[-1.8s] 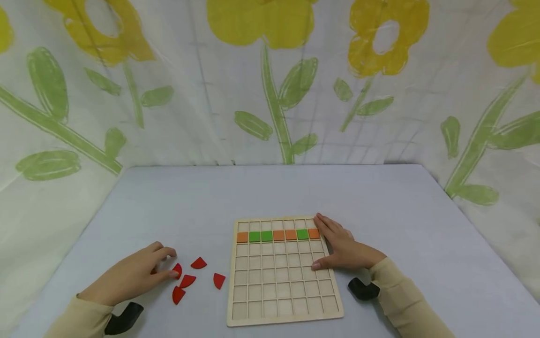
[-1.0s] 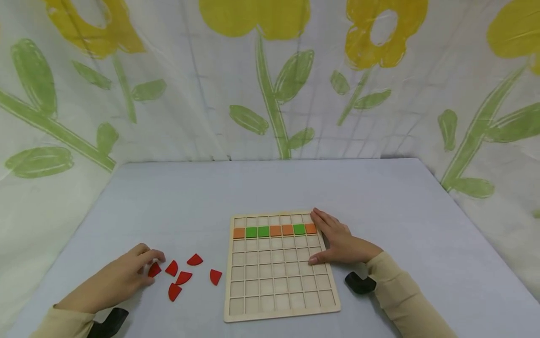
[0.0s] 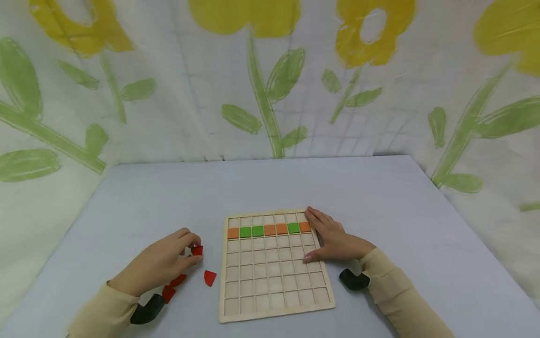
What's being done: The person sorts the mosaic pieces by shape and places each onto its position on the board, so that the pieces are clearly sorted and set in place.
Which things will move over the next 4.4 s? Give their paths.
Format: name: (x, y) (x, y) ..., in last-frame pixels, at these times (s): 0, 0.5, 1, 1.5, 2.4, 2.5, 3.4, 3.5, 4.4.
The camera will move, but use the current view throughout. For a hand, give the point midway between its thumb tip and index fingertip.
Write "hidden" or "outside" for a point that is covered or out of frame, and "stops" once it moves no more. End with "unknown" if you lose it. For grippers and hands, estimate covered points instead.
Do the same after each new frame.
red quarter-circle mosaic piece: (197, 251) (229, 246) stops
red quarter-circle mosaic piece: (209, 278) (209, 278) (209, 278) (209, 278) (209, 278) (209, 278) (208, 275) (208, 270) (244, 245)
left hand: (197, 255) (229, 252) (233, 250) (233, 247) (229, 244) (221, 241) (207, 280) (208, 275) (244, 250)

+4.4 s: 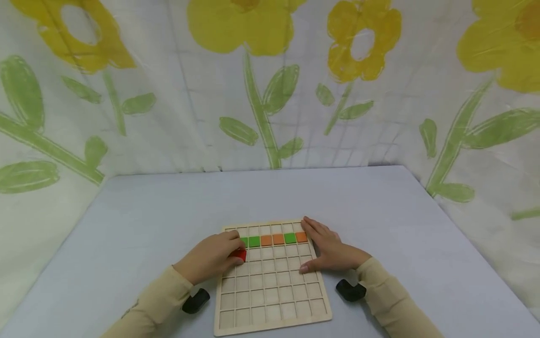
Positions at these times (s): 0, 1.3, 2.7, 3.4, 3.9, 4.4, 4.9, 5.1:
red quarter-circle mosaic piece: hidden hidden (185, 272) (239, 255) (254, 256) stops
left hand: (240, 260) (232, 247) (184, 275) (239, 259) (253, 258) (253, 256) (253, 252) (251, 250)

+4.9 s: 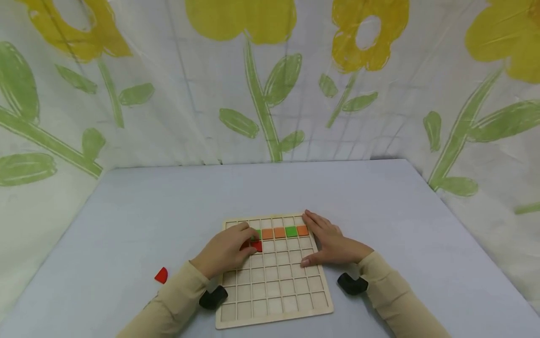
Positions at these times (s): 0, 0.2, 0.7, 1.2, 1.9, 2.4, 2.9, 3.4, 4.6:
red quarter-circle mosaic piece: (161, 275) (161, 275) (161, 275) (163, 278) (165, 276) (154, 280) (159, 275) (215, 245) (269, 245)
left hand: (255, 247) (253, 245) (175, 260) (163, 283) (166, 281) (159, 281) (158, 277) (215, 248) (267, 251)

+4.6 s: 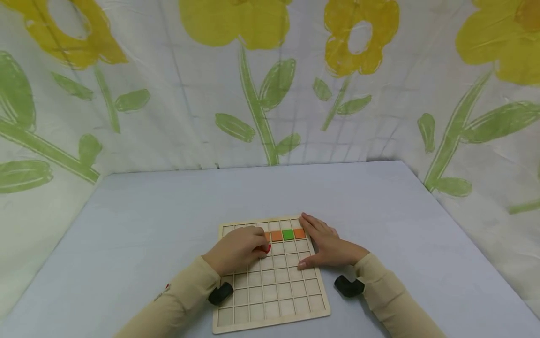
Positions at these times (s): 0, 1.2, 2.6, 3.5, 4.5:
red quarter-circle mosaic piece: hidden (170, 289) (236, 253) (275, 248) (278, 246)
left hand: (264, 254) (170, 296) (234, 257) (275, 253) (278, 248)

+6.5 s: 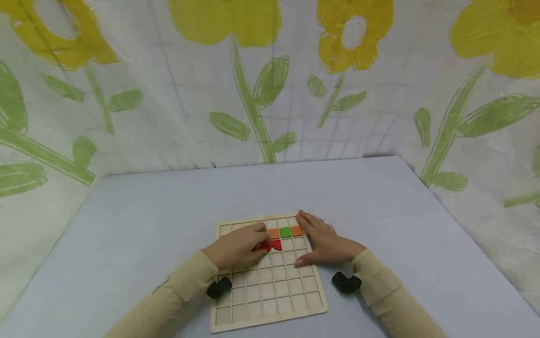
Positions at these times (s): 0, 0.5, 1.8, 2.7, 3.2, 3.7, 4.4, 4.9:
red quarter-circle mosaic piece: hidden hidden (159, 313) (193, 289) (199, 283) (200, 279) (276, 246) (284, 247)
left hand: (266, 251) (264, 250) (165, 300) (194, 293) (198, 290) (202, 279) (275, 251) (284, 251)

